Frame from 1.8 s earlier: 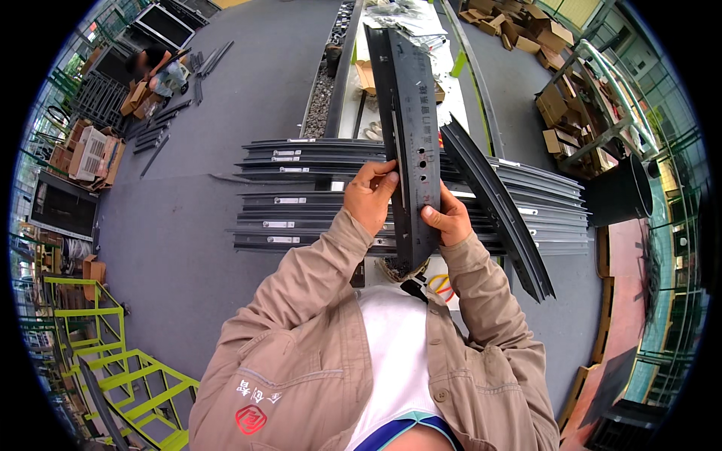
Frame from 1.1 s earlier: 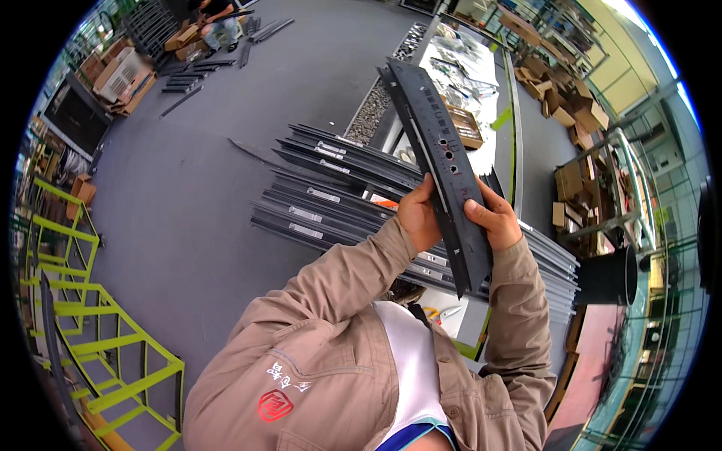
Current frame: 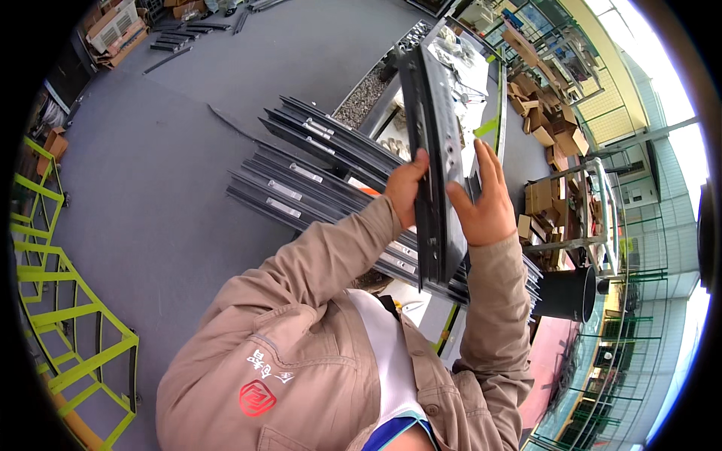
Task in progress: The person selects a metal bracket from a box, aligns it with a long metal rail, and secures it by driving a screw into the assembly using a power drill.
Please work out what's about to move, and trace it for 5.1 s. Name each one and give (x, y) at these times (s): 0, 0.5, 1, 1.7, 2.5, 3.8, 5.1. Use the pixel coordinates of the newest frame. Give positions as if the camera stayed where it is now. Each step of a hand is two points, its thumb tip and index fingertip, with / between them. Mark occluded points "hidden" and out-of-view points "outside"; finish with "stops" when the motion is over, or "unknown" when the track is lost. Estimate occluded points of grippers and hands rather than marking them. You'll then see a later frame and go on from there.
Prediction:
short dark metal rail with three holes: (437, 152) (403, 105) (391, 91) (396, 118) (409, 121) (400, 95) (385, 120)
left hand: (419, 147)/(448, 157) (374, 112)/(416, 111) (373, 110)/(409, 104) (367, 97)/(398, 101) (398, 110)/(409, 116) (404, 132)/(405, 125) (351, 122)/(415, 100)
right hand: (453, 185)/(482, 143) (413, 199)/(460, 168) (420, 199)/(457, 167) (443, 230)/(458, 172) (417, 227)/(439, 171) (411, 211)/(440, 180) (392, 263)/(446, 211)

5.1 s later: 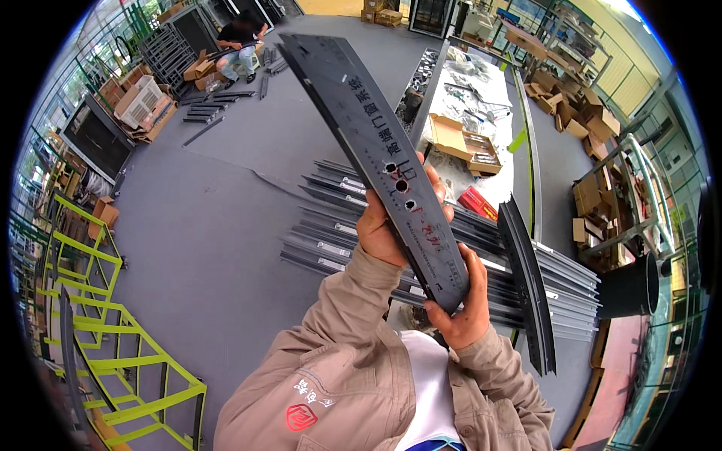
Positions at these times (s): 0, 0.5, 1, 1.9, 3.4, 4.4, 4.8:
short dark metal rail with three holes: (395, 178) (399, 176) (406, 175) (429, 137) (422, 158) (407, 183) (407, 182)
left hand: (362, 190)/(415, 153) (368, 190)/(421, 156) (374, 194)/(425, 156) (427, 200)/(439, 191) (420, 198)/(436, 188) (377, 211)/(433, 168) (380, 202)/(431, 172)
right hand: (431, 304)/(470, 249) (429, 306)/(462, 257) (428, 305)/(463, 260) (447, 279)/(473, 236) (444, 282)/(475, 241) unknown

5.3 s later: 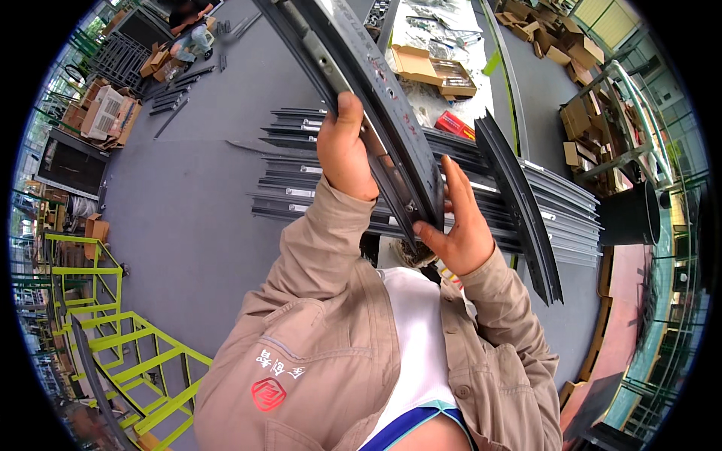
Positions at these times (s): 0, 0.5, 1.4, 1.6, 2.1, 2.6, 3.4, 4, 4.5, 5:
short dark metal rail with three holes: (367, 96) (372, 88) (378, 77) (380, 79) (379, 78) (378, 84) (379, 87) (377, 91) (382, 96) (378, 102)
left hand: (339, 93)/(372, 89) (359, 95)/(381, 99) (378, 101)/(391, 102) (382, 102)/(391, 103) (380, 104)/(392, 104) (371, 110)/(396, 105) (374, 112)/(398, 113) (369, 113)/(395, 110) (365, 111)/(395, 104) (356, 110)/(385, 101)
right hand: (422, 228)/(447, 159) (417, 219)/(425, 154) (412, 208)/(433, 164) (413, 208)/(434, 165) (407, 204)/(435, 159) (414, 195)/(447, 158) (416, 198)/(448, 160) (416, 200)/(448, 160) (417, 199)/(447, 155) (417, 200)/(443, 153)

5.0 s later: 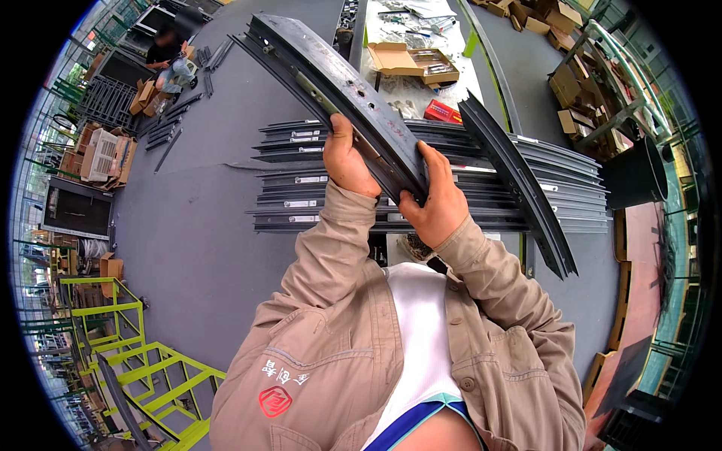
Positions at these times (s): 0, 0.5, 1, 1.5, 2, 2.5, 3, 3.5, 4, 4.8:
short dark metal rail with three holes: (352, 104) (340, 106) (327, 101) (334, 86) (339, 84) (342, 128) (458, 219) (467, 397) (481, 394) (407, 288)
left hand: (332, 116)/(359, 101) (313, 117)/(347, 98) (314, 120)/(349, 97) (323, 122)/(363, 93) (332, 141)/(361, 103) (336, 159)/(362, 145) (442, 251)/(461, 241) (440, 399)/(457, 378) (463, 386)/(487, 373) (391, 282)/(408, 263)
right hand: (407, 194)/(425, 143) (405, 207)/(421, 142) (418, 198)/(426, 135) (418, 193)/(442, 140) (413, 200)/(445, 149) (392, 228)/(425, 187) (413, 319)/(467, 298) (382, 432)/(399, 431) (389, 425)/(405, 421) (415, 303)/(420, 271)

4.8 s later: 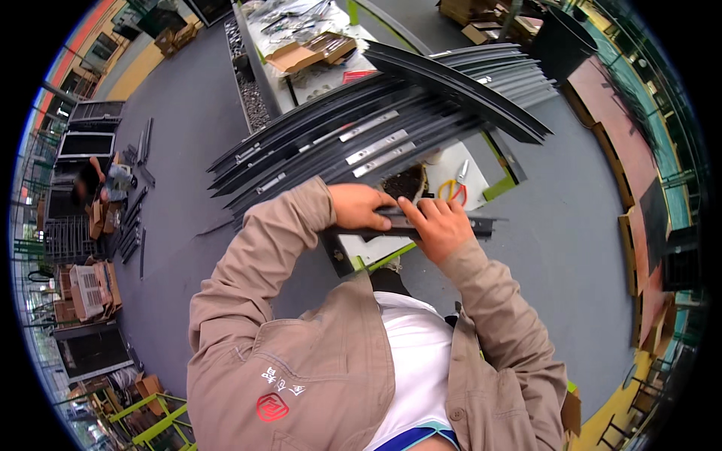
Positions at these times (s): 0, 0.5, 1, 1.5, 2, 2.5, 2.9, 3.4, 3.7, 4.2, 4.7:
short dark metal rail with three holes: (404, 224) (360, 145) (357, 139) (351, 137) stops
left hand: (386, 227)/(393, 205) (361, 147)/(361, 140) (359, 143)/(360, 121) (373, 220)/(370, 198) (224, 281)/(237, 267) (144, 277)/(144, 273) (129, 238)/(129, 236) (129, 149)/(133, 149) (134, 86)/(135, 86) (148, 50)/(150, 50) (183, 8)/(183, 8)
right hand: (421, 236)/(405, 199) (386, 161)/(375, 128) (383, 165)/(372, 120) (366, 229)/(363, 199) (228, 318)/(207, 298) (161, 242)/(159, 227) (158, 156)/(164, 143) (187, 125)/(191, 125) (233, 106)/(241, 115) (220, 48)/(225, 48) (215, 0)/outside

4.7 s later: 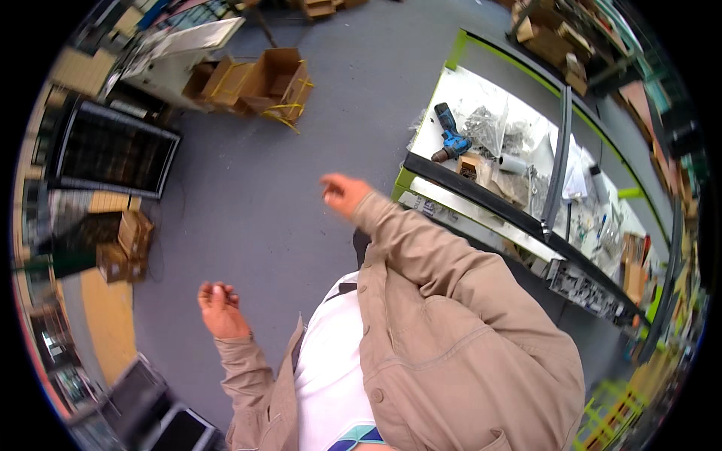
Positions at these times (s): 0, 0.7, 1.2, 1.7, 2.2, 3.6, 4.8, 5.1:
blue cordless power drill: (451, 139) (455, 153) (435, 146) (336, 377) (465, 438) (594, 432) (665, 340) (672, 323)
left hand: (211, 287)/(211, 283) (243, 66)/(246, 63) (433, 33)/(438, 34) (435, 279)/(437, 282) (539, 395)/(530, 405) (622, 414)/(620, 419) (668, 321)/(668, 323) (650, 302)/(648, 301)
right hand: (326, 196)/(321, 181) (457, 135)/(453, 137) (410, 124)/(439, 141) (331, 352)/(353, 356) (467, 430)/(482, 433) (594, 430)/(599, 429) (662, 343)/(667, 334) (668, 327)/(673, 316)

